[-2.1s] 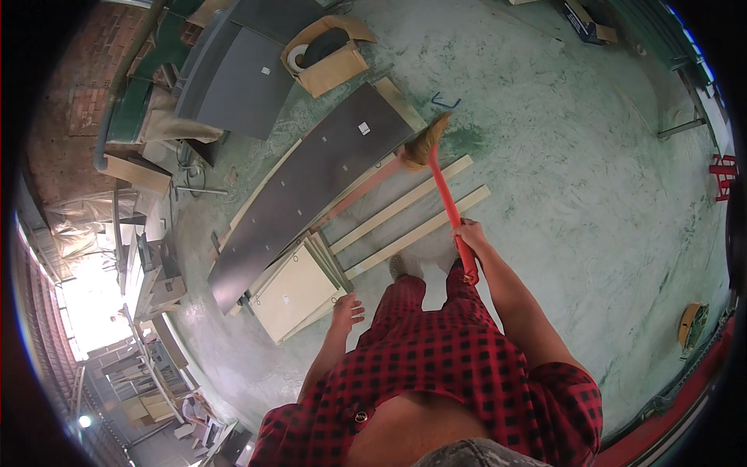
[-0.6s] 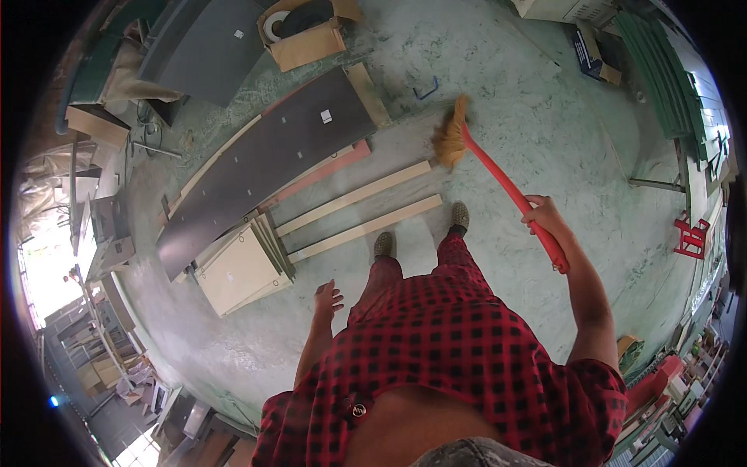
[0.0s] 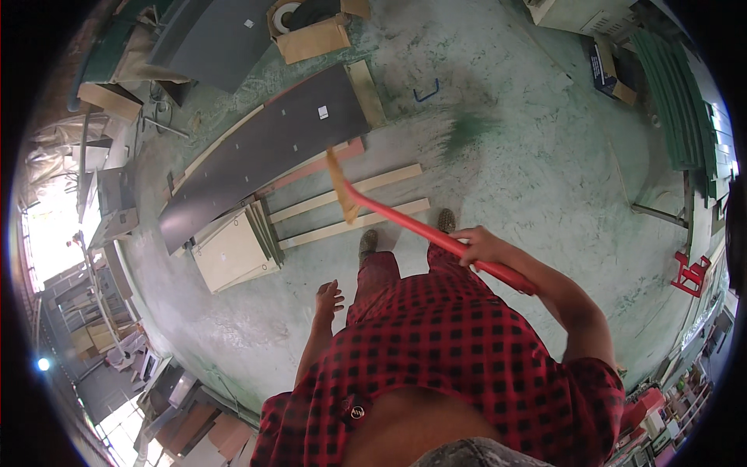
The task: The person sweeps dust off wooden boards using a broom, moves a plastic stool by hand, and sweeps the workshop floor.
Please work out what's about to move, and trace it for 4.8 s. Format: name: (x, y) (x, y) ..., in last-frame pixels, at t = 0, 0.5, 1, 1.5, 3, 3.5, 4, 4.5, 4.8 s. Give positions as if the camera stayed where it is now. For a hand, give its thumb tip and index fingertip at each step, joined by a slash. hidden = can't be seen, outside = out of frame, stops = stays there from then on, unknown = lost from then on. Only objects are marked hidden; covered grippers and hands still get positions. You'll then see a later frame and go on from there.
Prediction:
straw broom with red handle: (403, 219) (472, 194) (536, 185) (439, 156) (400, 71) (414, 112) (470, 125) (433, 156) (482, 129)
left hand: (335, 282)/(335, 284) (338, 277)/(337, 279) (343, 266)/(339, 268) (331, 277)/(328, 279) (327, 299)/(326, 301) (350, 277)/(349, 282) (338, 262)/(336, 265) (341, 240)/(338, 245) (353, 243)/(350, 249)
right hand: (465, 261)/(448, 240) (513, 238)/(508, 225) (563, 251)/(562, 224) (473, 192)/(466, 176) (422, 110)/(420, 100) (457, 150)/(452, 142) (511, 187)/(505, 166) (495, 192)/(482, 177) (530, 167)/(522, 158)

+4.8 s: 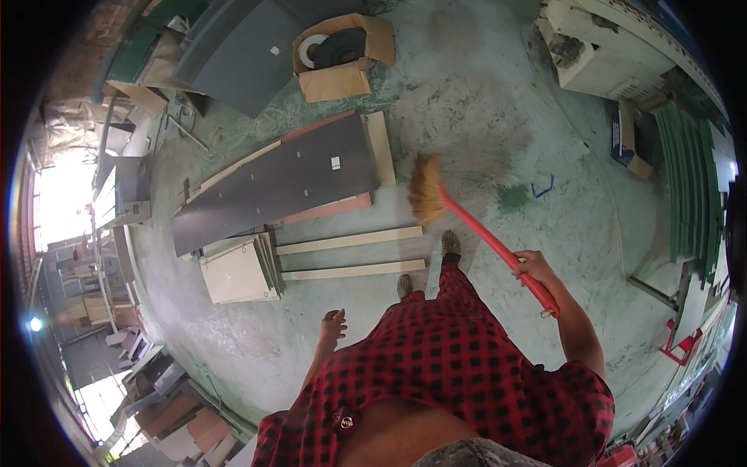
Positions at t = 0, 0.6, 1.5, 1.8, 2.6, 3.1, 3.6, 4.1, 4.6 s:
straw broom with red handle: (476, 226) (507, 187) (299, 108) (265, 100) (283, 105) (281, 94) (258, 106) (278, 115) (337, 107)
left hand: (343, 311)/(341, 313) (358, 285)/(355, 287) (324, 154)/(338, 161) (292, 104)/(293, 106) (321, 116)/(315, 117) (304, 105)/(303, 106) (283, 116)/(281, 115) (309, 121)/(307, 124) (369, 137)/(361, 138)
right hand: (513, 272)/(509, 259) (552, 267)/(550, 237) (361, 116)/(354, 114) (290, 105)/(289, 103) (322, 124)/(320, 117) (300, 108)/(298, 108) (281, 119)/(280, 115) (303, 120)/(301, 122) (358, 136)/(360, 134)

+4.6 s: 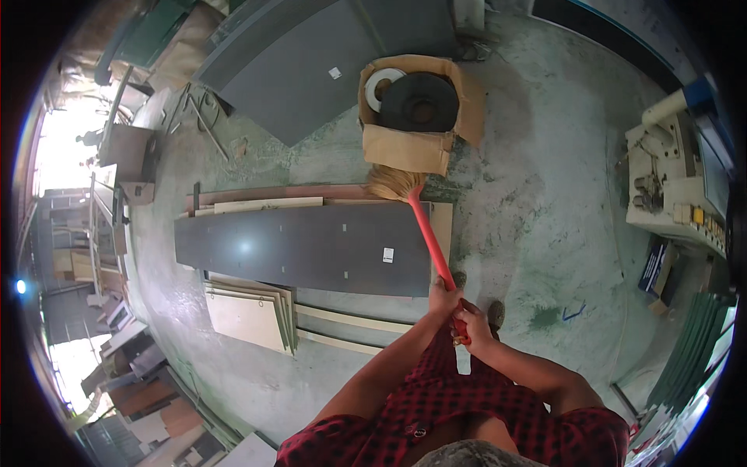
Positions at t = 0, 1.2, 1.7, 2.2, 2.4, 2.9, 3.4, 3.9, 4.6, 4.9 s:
straw broom with red handle: (428, 236) (387, 217) (414, 209) (490, 233) (487, 237) (439, 206) (515, 228) (430, 231) (481, 236) (510, 250)
left hand: (458, 291)/(446, 283) (438, 238)/(441, 240) (479, 217)/(477, 219) (543, 252)/(539, 257) (541, 244)/(537, 249) (494, 196)/(498, 204) (563, 240)/(567, 248) (472, 246)/(464, 248) (496, 278)/(491, 275) (516, 309)/(506, 299)
right hand: (457, 312)/(454, 299) (486, 286)/(477, 268) (481, 247)/(481, 238) (574, 308)/(564, 287) (598, 310)/(581, 279) (538, 237)/(527, 224) (610, 294)/(598, 277) (521, 288)/(508, 265) (510, 303)/(506, 300) (520, 337)/(517, 326)

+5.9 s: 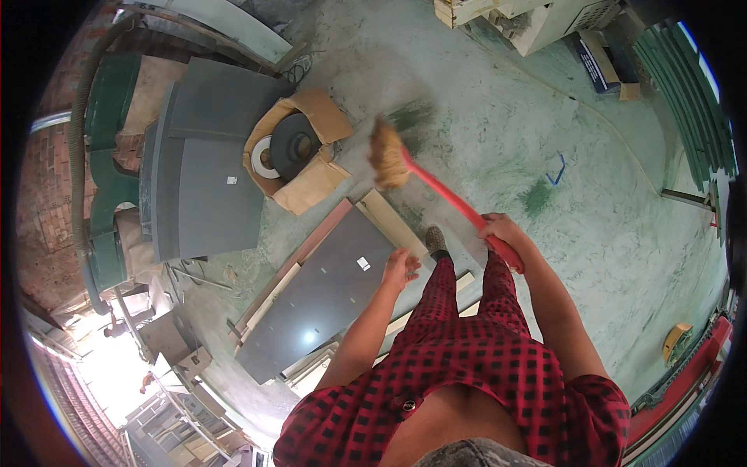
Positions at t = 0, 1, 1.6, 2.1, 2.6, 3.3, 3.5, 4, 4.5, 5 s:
straw broom with red handle: (441, 189) (415, 156) (512, 187) (529, 232) (403, 212) (532, 242) (523, 258) (476, 258) (574, 256) (596, 244)
left hand: (407, 249)/(407, 248) (349, 313)/(350, 314) (350, 310)/(350, 310) (348, 298)/(348, 299) (337, 317)/(338, 316) (341, 291)/(341, 291) (337, 283)/(336, 283) (349, 308)/(346, 307) (397, 287)/(391, 286) (542, 237)/(531, 232)
right hand: (480, 236)/(476, 223) (447, 208)/(442, 187) (536, 246)/(530, 238) (546, 312)/(548, 286) (441, 242)/(436, 234) (553, 313)/(554, 296) (546, 340)/(550, 314) (516, 303)/(511, 284) (582, 311)/(584, 293) (601, 308)/(600, 282)

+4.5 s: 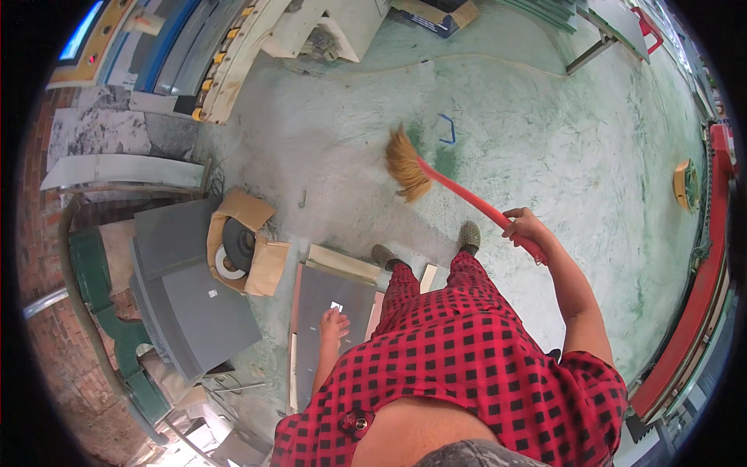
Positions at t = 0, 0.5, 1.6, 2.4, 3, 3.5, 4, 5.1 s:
straw broom with red handle: (462, 194) (449, 171) (425, 131) (580, 209) (579, 332) (528, 251) (538, 256) (501, 260)
left hand: (336, 310)/(337, 311) (407, 202)/(406, 203) (455, 171)/(447, 171) (551, 248)/(543, 238) (502, 229)/(489, 220) (488, 213)/(476, 207) (462, 194)/(449, 189) (430, 180)/(420, 175)
right hand: (506, 235)/(503, 217) (503, 221)/(490, 198) (447, 188)/(446, 180) (548, 293)/(559, 270) (554, 336)/(557, 336) (486, 294)/(499, 288) (501, 331)/(512, 312) (467, 320)/(473, 302)

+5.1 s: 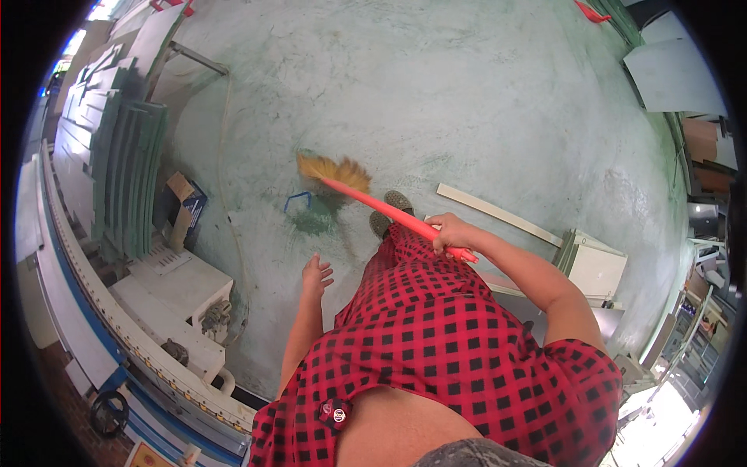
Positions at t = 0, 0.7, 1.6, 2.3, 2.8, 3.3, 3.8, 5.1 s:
straw broom with red handle: (379, 205) (487, 189) (425, 115) (530, 34) (410, 44) (334, 88) outside (280, 70)
left hand: (317, 255)/(317, 257) (316, 269)/(316, 271) (298, 242)/(301, 247) (352, 115)/(352, 129) (395, 67)/(396, 81) (365, 91)/(365, 98) (383, 22)/(374, 38) (329, 58)/(326, 67)
right hand: (442, 250)/(428, 233) (509, 243)/(508, 223) (497, 169)/(482, 152) (528, 48)/(530, 48) (444, 83)/(440, 73) (404, 73)/(388, 77) (434, 17)/(426, 9) (347, 42)/(329, 45)

